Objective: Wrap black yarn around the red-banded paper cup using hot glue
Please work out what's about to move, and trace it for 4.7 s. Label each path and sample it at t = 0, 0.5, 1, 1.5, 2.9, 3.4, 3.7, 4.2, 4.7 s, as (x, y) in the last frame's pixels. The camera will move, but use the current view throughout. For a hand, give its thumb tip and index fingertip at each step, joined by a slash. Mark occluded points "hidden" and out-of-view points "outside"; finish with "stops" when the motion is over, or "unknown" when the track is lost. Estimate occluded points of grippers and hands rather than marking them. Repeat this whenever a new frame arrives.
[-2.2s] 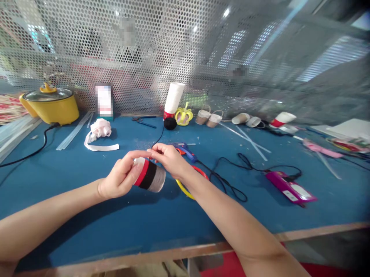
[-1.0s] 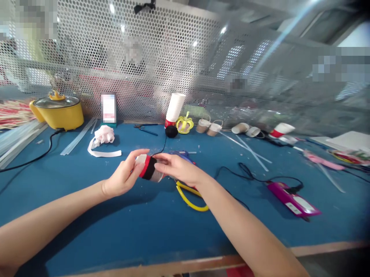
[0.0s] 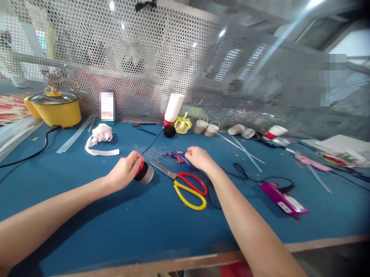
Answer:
blue hot glue gun: (182, 156) (191, 143) (171, 166) (165, 171) (168, 166) (168, 165) (169, 164) (168, 169) (165, 173)
right hand: (185, 153)/(184, 154) (185, 153)/(187, 150) (166, 174)/(169, 179) (162, 178)/(168, 185) (164, 174)/(172, 183) (164, 173)/(170, 180) (165, 173)/(170, 181) (164, 178)/(170, 187) (164, 180)/(168, 187)

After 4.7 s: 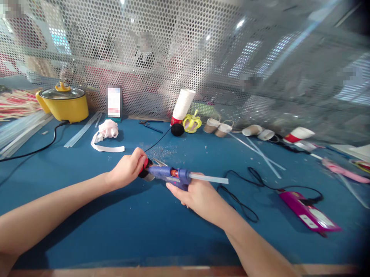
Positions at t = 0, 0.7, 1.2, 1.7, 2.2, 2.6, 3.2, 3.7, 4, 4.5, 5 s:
red-banded paper cup wrapped in black yarn: (146, 168) (148, 170) (148, 167) (152, 171) (151, 173) (154, 177) (156, 179) (156, 181) (156, 181) (147, 162) (148, 171)
blue hot glue gun: (172, 175) (176, 164) (189, 149) (194, 159) stops
left hand: (144, 158)/(144, 160) (145, 159)/(145, 162) (143, 157)/(144, 160) (145, 165)/(148, 168) (145, 158)/(147, 158) (145, 165)/(149, 164) (146, 165)/(149, 165) (145, 168)/(149, 168) (144, 167)/(148, 166) (140, 146)/(142, 147) (148, 149)/(151, 152)
right hand: (170, 182)/(174, 190) (170, 173)/(176, 182) (186, 153)/(189, 159) (155, 146)/(155, 159) (162, 142)/(162, 148) (159, 146)/(160, 153) (160, 146)/(161, 154) (154, 153)/(159, 161) (152, 156)/(156, 164) (154, 152)/(150, 160) (151, 176)/(151, 161)

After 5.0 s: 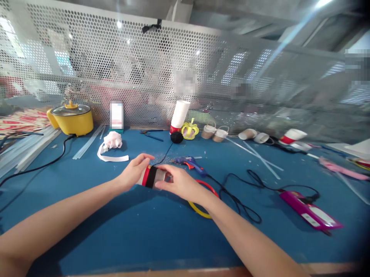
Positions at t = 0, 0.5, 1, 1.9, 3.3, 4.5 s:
red-banded paper cup wrapped in black yarn: (153, 177) (160, 194) (157, 189) (152, 180) stops
blue hot glue gun: (191, 163) (191, 163) (191, 163) (192, 160) (176, 180) (181, 176)
left hand: (152, 157)/(154, 159) (161, 174)/(163, 178) (155, 171)/(156, 178) (148, 165)/(147, 170) (149, 165)/(148, 170) (149, 170)/(148, 174)
right hand: (155, 182)/(155, 168) (163, 137)/(157, 147) (165, 137)/(165, 144) (188, 170)/(188, 173) (176, 186)/(174, 186) (178, 184)/(179, 187)

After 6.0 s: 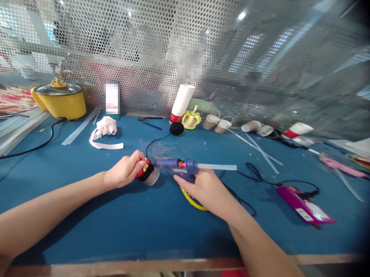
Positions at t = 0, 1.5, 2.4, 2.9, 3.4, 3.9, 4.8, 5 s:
blue hot glue gun: (178, 167) (178, 168) (179, 165) (178, 170) (174, 175) (195, 143) (193, 153) (193, 153)
left hand: (144, 161)/(142, 165) (144, 161)/(142, 165) (144, 163)/(142, 166) (143, 161)/(142, 165) (144, 160)/(142, 164) (143, 162)/(143, 166) (145, 172)/(145, 175) (142, 162)/(146, 162)
right hand: (176, 175)/(173, 175) (176, 176)/(175, 178) (176, 174)/(178, 182) (176, 177)/(174, 180) (174, 181)/(171, 185) (191, 148)/(194, 152) (150, 151)/(146, 152) (160, 145)/(160, 149)

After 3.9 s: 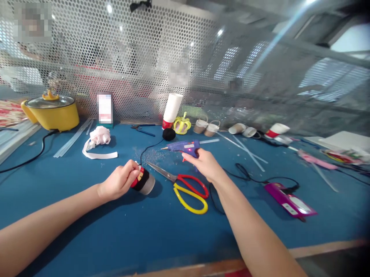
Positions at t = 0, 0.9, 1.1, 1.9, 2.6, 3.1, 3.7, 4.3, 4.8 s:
red-banded paper cup wrapped in black yarn: (143, 181) (146, 181) (145, 181) (147, 187) (147, 188) (146, 187) (146, 184) (141, 176) (143, 187)
blue hot glue gun: (186, 148) (182, 159) stops
left hand: (137, 169)/(137, 173) (139, 179)/(139, 183) (135, 170)/(140, 169) (136, 173)/(142, 173) (135, 175)/(142, 175) (134, 174)/(141, 173) (134, 171)/(141, 167) (140, 160)/(145, 157) (143, 167)/(142, 175)
right hand: (182, 153)/(185, 157) (142, 159)/(140, 160) (152, 152)/(152, 156) (151, 155)/(153, 160) (147, 159)/(150, 165) (141, 164)/(147, 171) (140, 161)/(145, 170) (142, 180)/(142, 163) (140, 143)/(143, 164)

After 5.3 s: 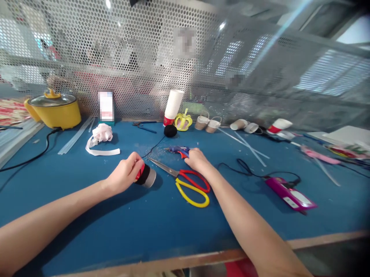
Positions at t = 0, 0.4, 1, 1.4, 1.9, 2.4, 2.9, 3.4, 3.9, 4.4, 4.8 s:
blue hot glue gun: (181, 152) (190, 141) (173, 168) (168, 172) (168, 175) (168, 177) (167, 178) (172, 168) (173, 167) (172, 165) (172, 169)
left hand: (143, 161)/(141, 167) (141, 158)/(139, 162) (141, 157)/(141, 160) (140, 157)/(141, 159) (140, 156)/(142, 159) (141, 157)/(142, 159) (141, 157)/(142, 160) (141, 161)/(144, 160) stops
right hand: (186, 159)/(185, 156) (183, 153)/(184, 154) (167, 178)/(171, 185) (166, 181)/(169, 187) (167, 184)/(169, 190) (167, 183)/(169, 188) (166, 184)/(168, 190) (168, 177)/(175, 187) (168, 176)/(173, 183) (168, 175)/(172, 181) (168, 178)/(174, 186)

